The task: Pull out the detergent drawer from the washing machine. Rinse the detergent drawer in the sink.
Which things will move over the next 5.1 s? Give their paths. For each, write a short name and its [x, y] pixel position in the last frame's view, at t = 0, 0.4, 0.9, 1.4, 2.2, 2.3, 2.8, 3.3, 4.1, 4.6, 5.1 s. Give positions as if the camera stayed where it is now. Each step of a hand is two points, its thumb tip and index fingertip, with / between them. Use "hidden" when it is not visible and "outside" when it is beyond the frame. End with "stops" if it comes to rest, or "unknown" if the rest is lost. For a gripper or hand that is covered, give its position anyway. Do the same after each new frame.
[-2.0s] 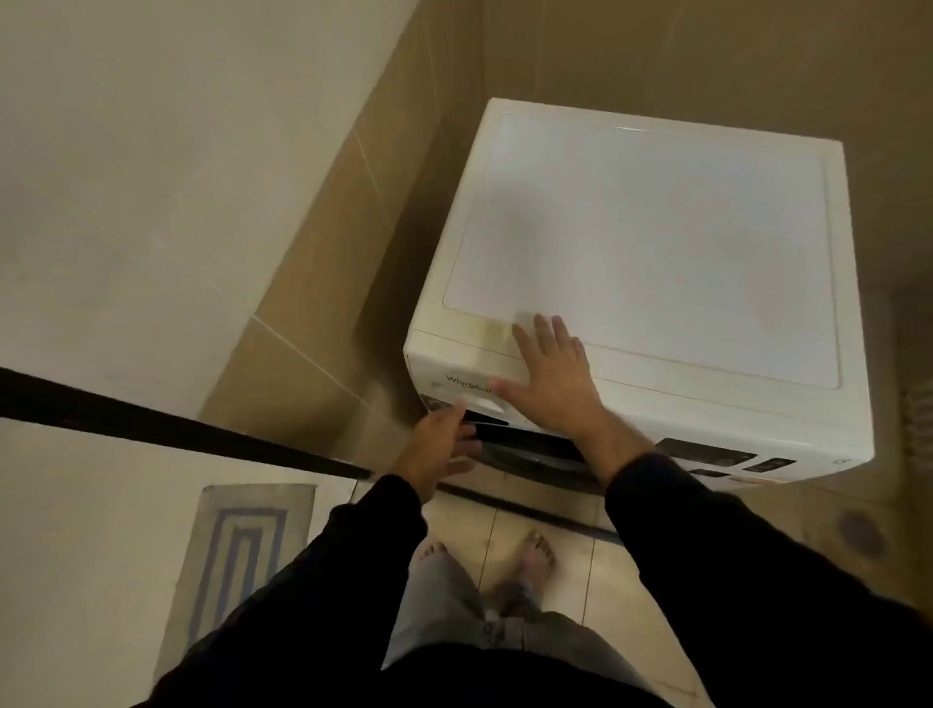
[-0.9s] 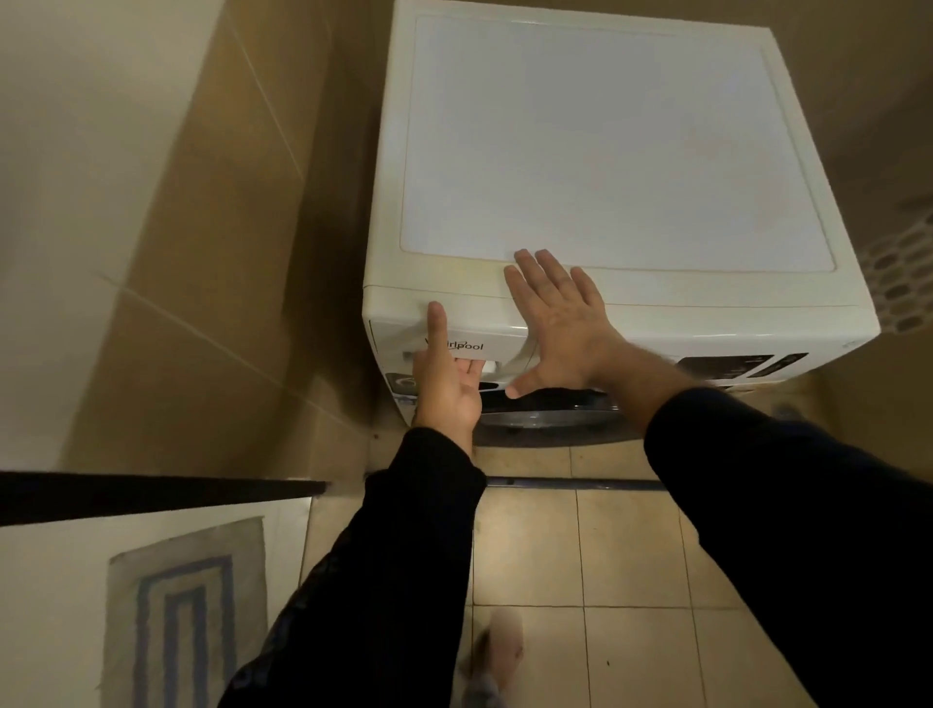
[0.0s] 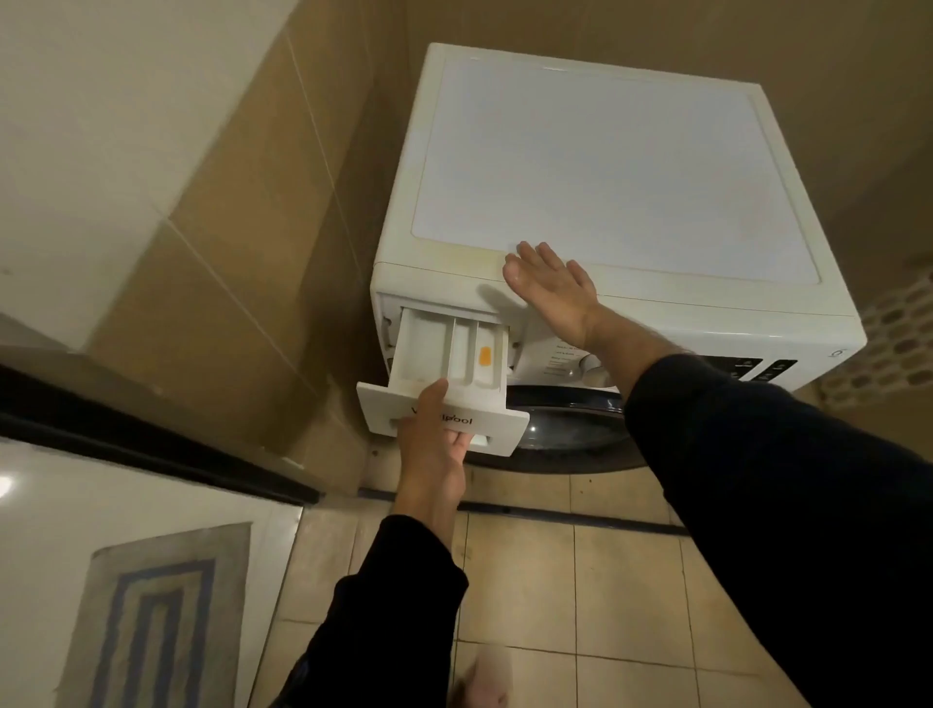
white plastic detergent drawer: [448, 377] [447, 391] [443, 387] [446, 387] [444, 389] [443, 392] [443, 415] [433, 442] [694, 280] outside outside
left hand: [452, 384]/[423, 389] [454, 413]/[425, 411] [450, 412]/[430, 412] [453, 414]/[437, 413] [454, 417]/[445, 419] [453, 422]/[445, 424] [447, 479]/[444, 471] [419, 558]/[423, 518] [514, 317]/[500, 298] [724, 194]/[727, 69] outside
right hand: [506, 266]/[510, 253] [504, 271]/[507, 254] [484, 346]/[505, 301] [498, 354]/[494, 329] [492, 359]/[488, 334] [491, 364]/[489, 327] [491, 411]/[510, 366] [488, 462]/[515, 402] [705, 384]/[740, 329] [864, 363]/[917, 340] outside

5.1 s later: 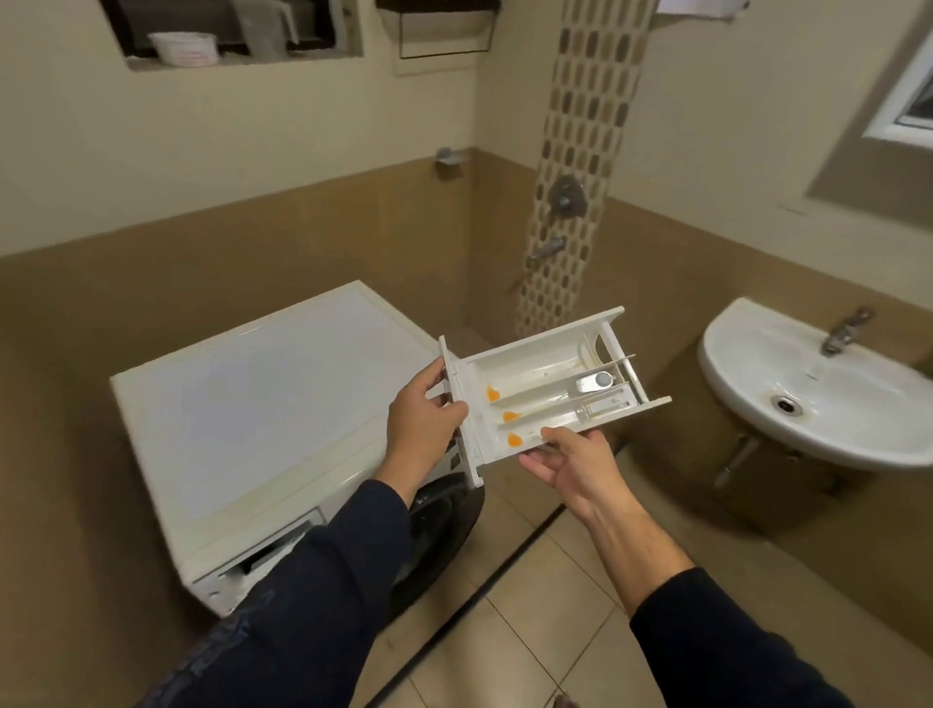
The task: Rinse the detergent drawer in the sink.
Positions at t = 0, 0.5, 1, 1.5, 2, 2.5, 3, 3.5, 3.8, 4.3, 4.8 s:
white plastic detergent drawer: [539, 391] [670, 353] [817, 343] [852, 320] [852, 325] [852, 347] [824, 361] [820, 369] [826, 376] [830, 373] [838, 370]
left hand: [464, 405]/[450, 355] [604, 347]/[599, 305] [749, 324]/[754, 293] [788, 291]/[799, 267] [797, 300]/[812, 281] [801, 318]/[810, 306] [780, 335]/[789, 325] [784, 343]/[785, 335] [786, 348]/[783, 339] [786, 348]/[786, 336] [827, 337]/[835, 333]
right hand: [542, 433]/[555, 418] [691, 382]/[688, 381] [845, 371]/[887, 372] [895, 353]/[904, 362] [904, 364]/[896, 367] [899, 383]/[899, 388] [867, 405]/[869, 404] [866, 406]/[872, 410] [876, 405]/[895, 421] [857, 304]/[865, 315] [854, 312]/[860, 316]

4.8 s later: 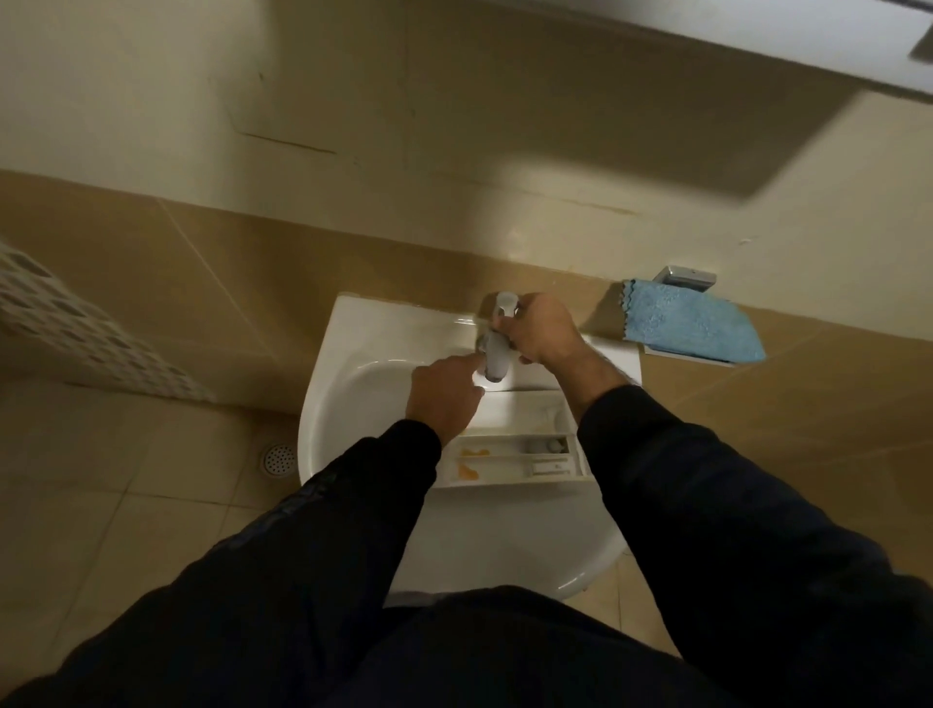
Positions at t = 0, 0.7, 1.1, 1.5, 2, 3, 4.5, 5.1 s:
white plastic detergent drawer: [504, 441] [506, 439] [505, 439] [506, 438] [501, 436] [503, 439] [476, 423] [468, 428]
left hand: [474, 380]/[484, 355] [449, 375]/[461, 352] [442, 383]/[454, 360] [444, 388]/[455, 363] [422, 391]/[422, 379] [427, 394]/[427, 379] [461, 448]/[440, 381] [437, 453]/[434, 377]
right hand: [494, 317]/[505, 316] [504, 317]/[505, 318] [504, 323]/[503, 319] [526, 312]/[515, 324] [458, 439]/[457, 407] [437, 459]/[434, 409] [457, 451]/[478, 369] [456, 423]/[476, 364]

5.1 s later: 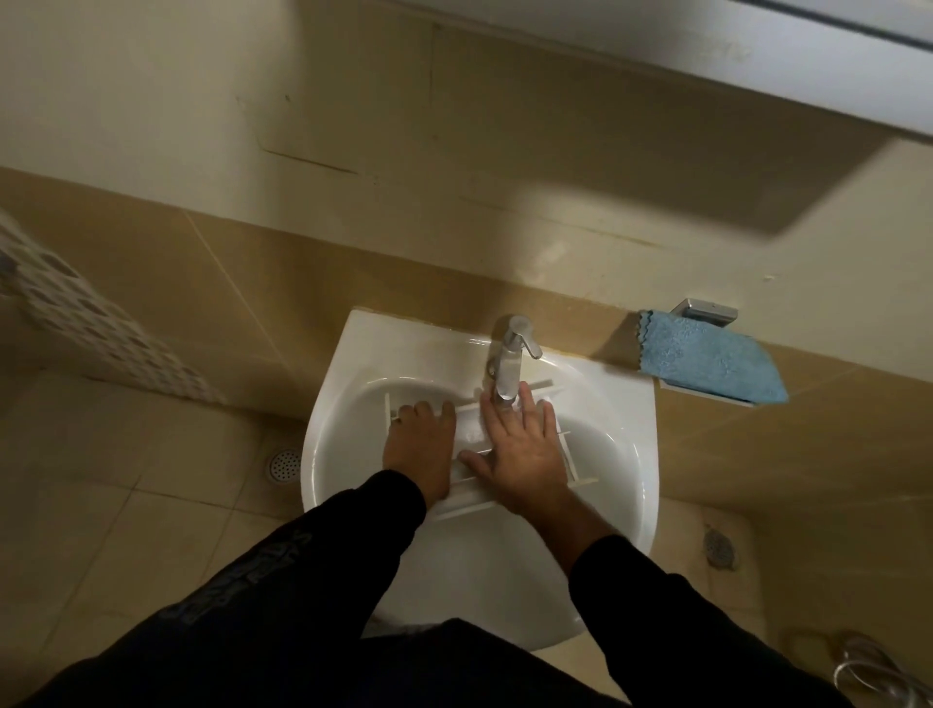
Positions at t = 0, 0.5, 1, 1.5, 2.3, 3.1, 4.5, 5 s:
white plastic detergent drawer: [474, 453] [468, 457] [449, 462] [452, 459] [515, 460] [541, 475] [532, 513] [534, 509]
left hand: [441, 477]/[443, 398] [433, 472]/[434, 401] [403, 462]/[410, 402] [410, 460]/[418, 395] [483, 484]/[482, 406] [520, 498]/[515, 412] [489, 484]/[483, 459] [486, 462]/[493, 451]
right hand: [462, 447]/[486, 388] [483, 415]/[538, 378] [470, 445]/[530, 397] [479, 441]/[534, 394] [522, 457]/[534, 387] [546, 475]/[570, 427] [526, 502]/[587, 475] [528, 490]/[588, 468]

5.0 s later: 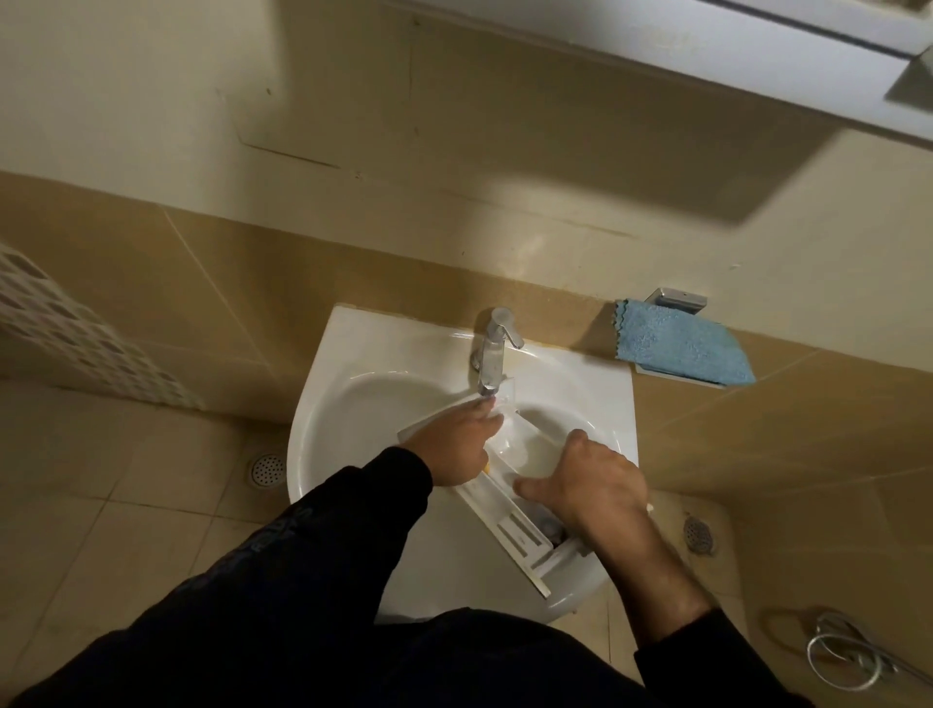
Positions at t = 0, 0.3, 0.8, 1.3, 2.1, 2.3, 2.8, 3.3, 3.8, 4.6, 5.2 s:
white plastic detergent drawer: [519, 493] [514, 487] [520, 497] [505, 462] [523, 473] [521, 467] [507, 500] [483, 452] [486, 443] [509, 465] [494, 469]
left hand: [471, 450]/[478, 440] [476, 441]/[490, 398] [474, 446]/[483, 433] [435, 396]/[439, 398] [461, 424]/[452, 434] [470, 411]/[449, 418] [456, 452]/[442, 449] [419, 435]/[416, 410] [426, 486]/[413, 473] [481, 435]/[477, 417] [451, 439]/[443, 454]
right hand: [513, 475]/[570, 452] [514, 471]/[555, 432] [521, 482]/[559, 445] [523, 474]/[554, 443] [563, 484]/[582, 452] [557, 474]/[570, 427] [551, 519]/[546, 457] [531, 445]/[522, 393] [516, 446]/[585, 445] [544, 449]/[536, 446] [524, 442]/[514, 428]

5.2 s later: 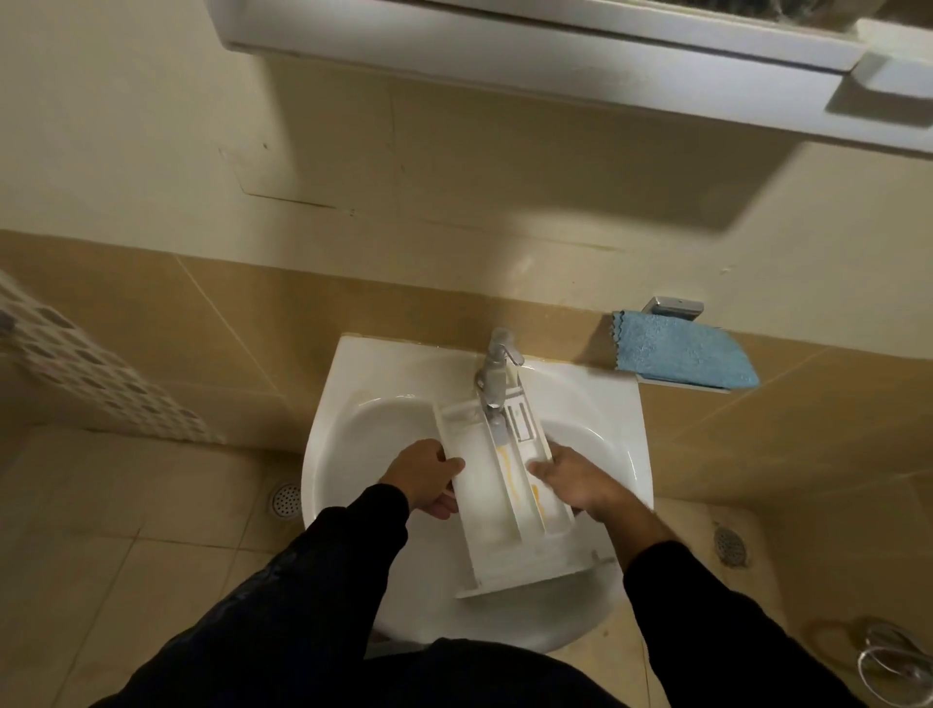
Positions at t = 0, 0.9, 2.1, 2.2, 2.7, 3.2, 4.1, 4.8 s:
white plastic detergent drawer: [504, 488] [501, 474] [497, 480] [493, 478] [494, 474] [493, 470] [493, 499] [493, 464]
left hand: [460, 460]/[453, 475] [448, 435]/[443, 430] [444, 443]/[451, 438] [445, 444]/[451, 439] [454, 447]/[442, 421] [442, 439]/[434, 402] [433, 440]/[406, 408] [408, 438]/[418, 433]
right hand: [533, 458]/[522, 445] [465, 472]/[484, 421] [489, 502]/[500, 464] [489, 485]/[500, 460] [496, 486]/[497, 462] [493, 474]/[489, 452] [497, 473]/[479, 443] [481, 458]/[498, 427]

